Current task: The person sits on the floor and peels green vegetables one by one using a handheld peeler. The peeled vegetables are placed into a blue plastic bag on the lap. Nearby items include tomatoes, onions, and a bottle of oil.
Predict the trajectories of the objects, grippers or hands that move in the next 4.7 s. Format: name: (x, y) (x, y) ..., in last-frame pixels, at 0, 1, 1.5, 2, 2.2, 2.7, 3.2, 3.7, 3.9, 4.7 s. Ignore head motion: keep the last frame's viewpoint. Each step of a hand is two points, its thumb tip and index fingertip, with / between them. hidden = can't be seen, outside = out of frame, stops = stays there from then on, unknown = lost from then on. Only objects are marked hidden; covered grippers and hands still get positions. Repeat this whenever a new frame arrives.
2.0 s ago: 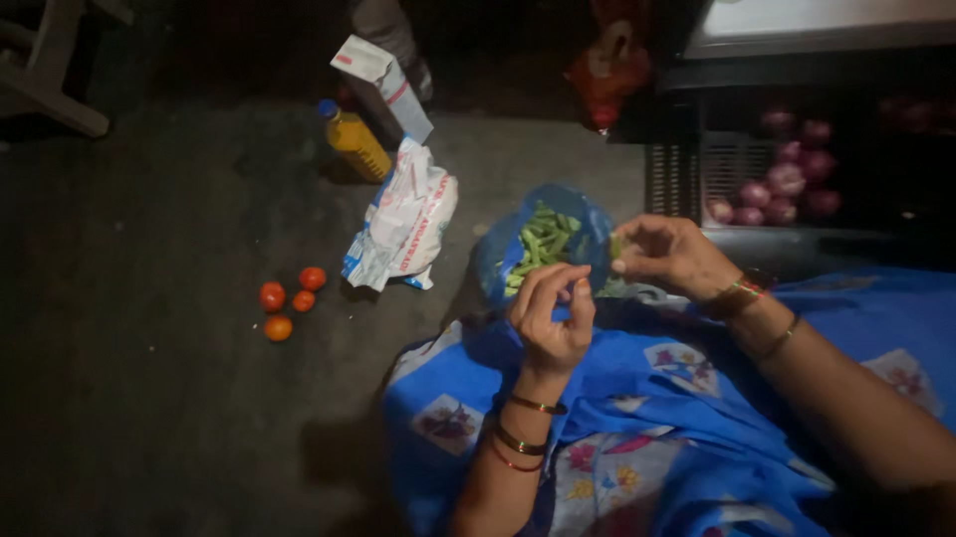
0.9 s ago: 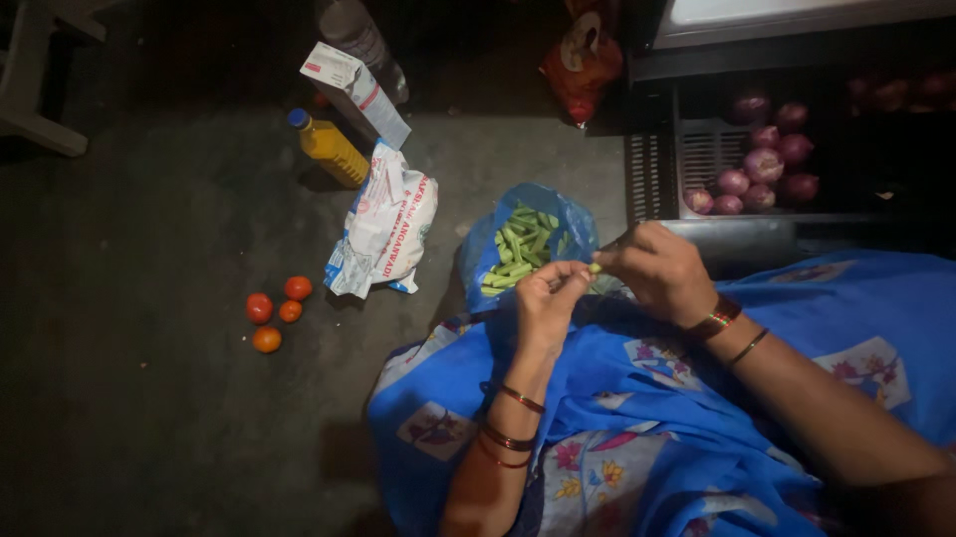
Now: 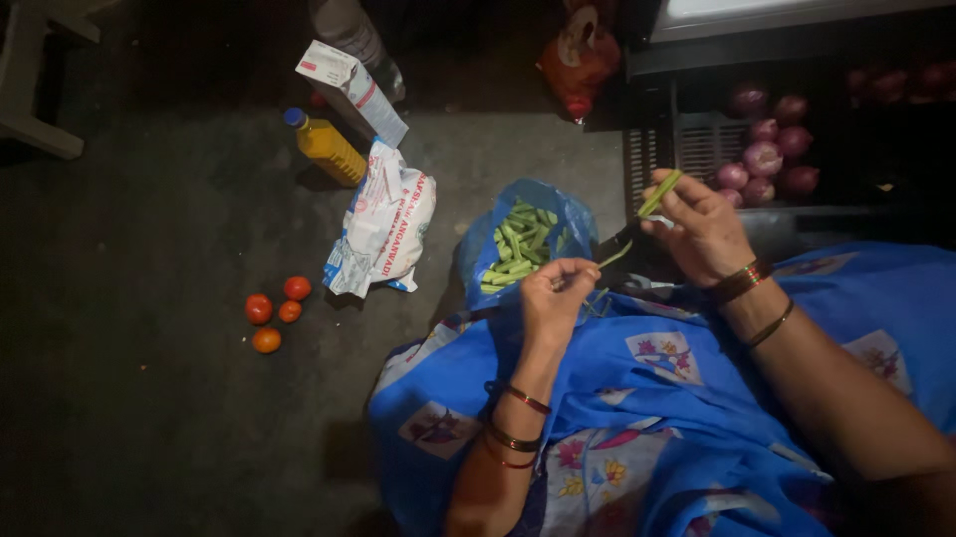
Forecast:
blue plastic bag of green vegetables: (527, 239) (527, 239) (527, 239) (527, 239) (527, 239) (513, 223) (522, 232) stops
green vegetable piece: (659, 194) (594, 264) (677, 187) (564, 227) hidden hidden hidden hidden hidden hidden
left hand: (592, 273)/(595, 269) (590, 268)/(588, 263) (586, 272)/(586, 266) (614, 315)/(608, 309) (595, 289)/(587, 289) (454, 243)/(460, 246) (485, 276)/(468, 230) (485, 283)/(465, 229) (481, 279)/(460, 226) (492, 258)/(476, 247)
right hand: (665, 197)/(654, 180) (611, 266)/(596, 254) (678, 191)/(674, 169) (574, 239)/(573, 215) (558, 236)/(552, 211) (569, 167)/(555, 152) (624, 202)/(611, 162) (588, 245)/(582, 225) (572, 241)/(564, 231) (600, 233)/(584, 220)

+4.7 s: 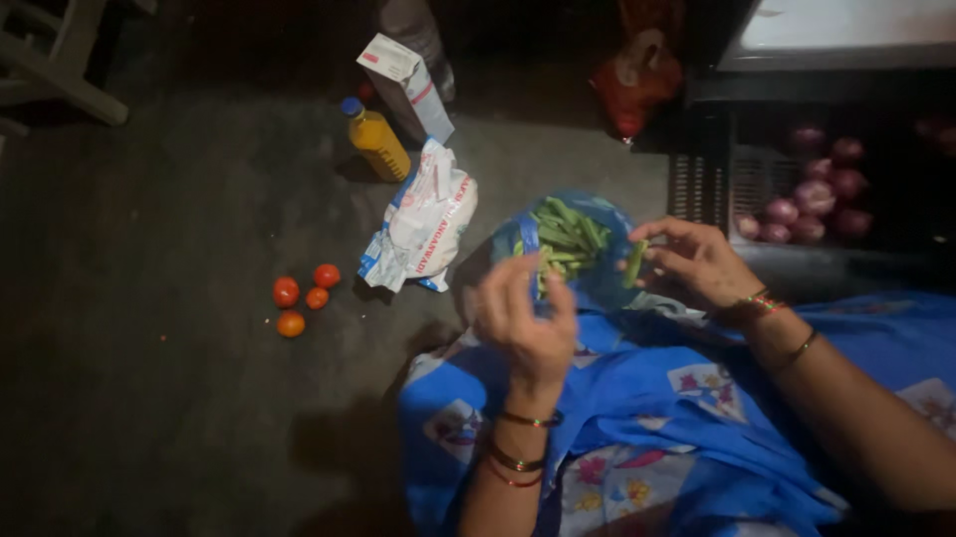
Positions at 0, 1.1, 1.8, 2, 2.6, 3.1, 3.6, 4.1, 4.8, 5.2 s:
green vegetable piece: (635, 263) (634, 280) (621, 287) (625, 286) (667, 253) (678, 233) hidden hidden hidden hidden
green vegetable piece: hidden hidden hidden hidden hidden hidden hidden hidden (633, 247) (663, 276)
left hand: (549, 269)/(535, 256) (628, 285)/(622, 280) (612, 291)/(614, 287) (611, 289)/(616, 290) (626, 292)/(632, 291) (637, 301)/(636, 298) (653, 324)/(644, 321) (639, 327)/(623, 311) (633, 296)/(630, 292) (641, 291)/(643, 283)
right hand: (649, 256)/(633, 241) (648, 282)/(640, 269) (654, 295)/(635, 278) (645, 289)/(638, 276) (690, 248)/(684, 225) (693, 232)/(689, 206) (638, 248)/(623, 236) (580, 255)/(583, 246) (634, 261)/(632, 242) (670, 294)/(659, 266)

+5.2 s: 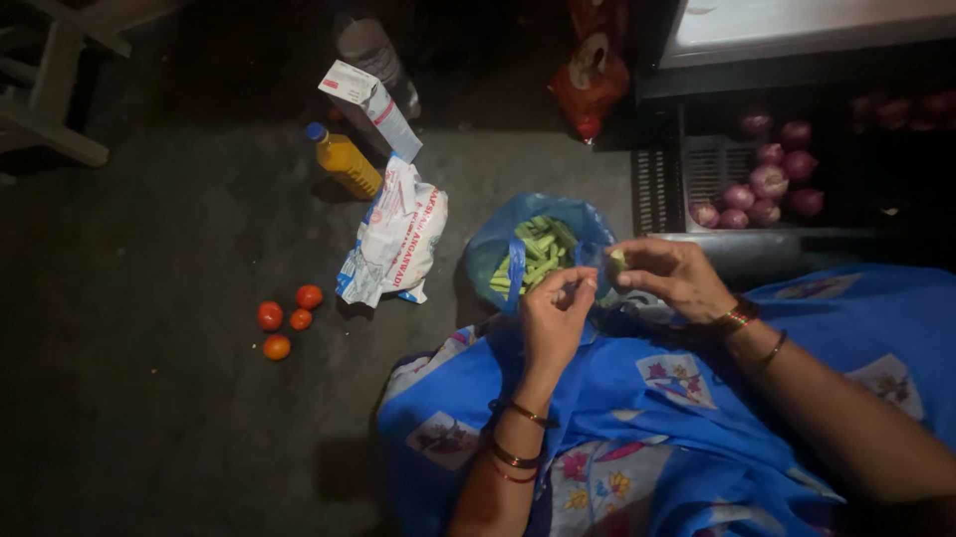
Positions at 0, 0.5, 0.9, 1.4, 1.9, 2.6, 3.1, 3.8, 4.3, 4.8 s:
green vegetable piece: (617, 264) (608, 277) (598, 286) (644, 233) (634, 238) (602, 283) (658, 221) (613, 274) (613, 272) (658, 221)
left hand: (593, 281)/(595, 273) (600, 286)/(600, 278) (589, 292)/(593, 287) (597, 291)/(600, 286) (617, 295)/(617, 289) (592, 289)/(596, 285) (610, 294)/(610, 288) (604, 281)/(605, 276) (598, 289)/(601, 287) (607, 290)/(607, 287)
right hand: (624, 281)/(612, 256) (617, 284)/(610, 265) (619, 284)/(605, 277) (657, 234)/(648, 213) (638, 251)/(630, 229) (621, 290)/(607, 272) (670, 218)/(660, 197) (624, 279)/(615, 258) (619, 279)/(611, 264) (671, 216)/(659, 201)

